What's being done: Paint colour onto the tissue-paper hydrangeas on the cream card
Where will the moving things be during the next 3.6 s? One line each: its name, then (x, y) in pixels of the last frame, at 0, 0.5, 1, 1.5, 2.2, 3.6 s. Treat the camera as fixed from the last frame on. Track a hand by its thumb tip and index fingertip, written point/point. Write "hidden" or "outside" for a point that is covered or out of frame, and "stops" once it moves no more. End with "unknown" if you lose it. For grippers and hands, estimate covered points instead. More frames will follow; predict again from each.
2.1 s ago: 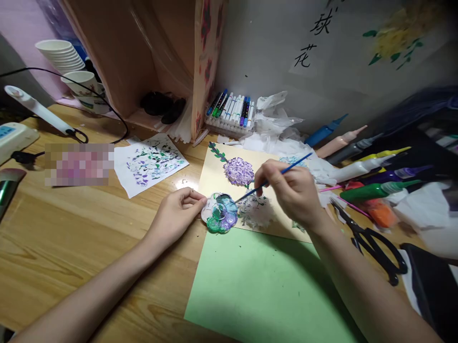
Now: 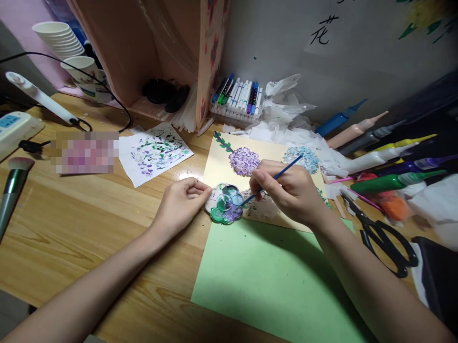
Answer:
thin blue paintbrush: (270, 181) (358, 130) (316, 150) (320, 151) (325, 152) (320, 154)
right hand: (251, 174)/(255, 200) (350, 110)/(316, 144) (307, 134)/(300, 161) (309, 136)/(305, 162) stops

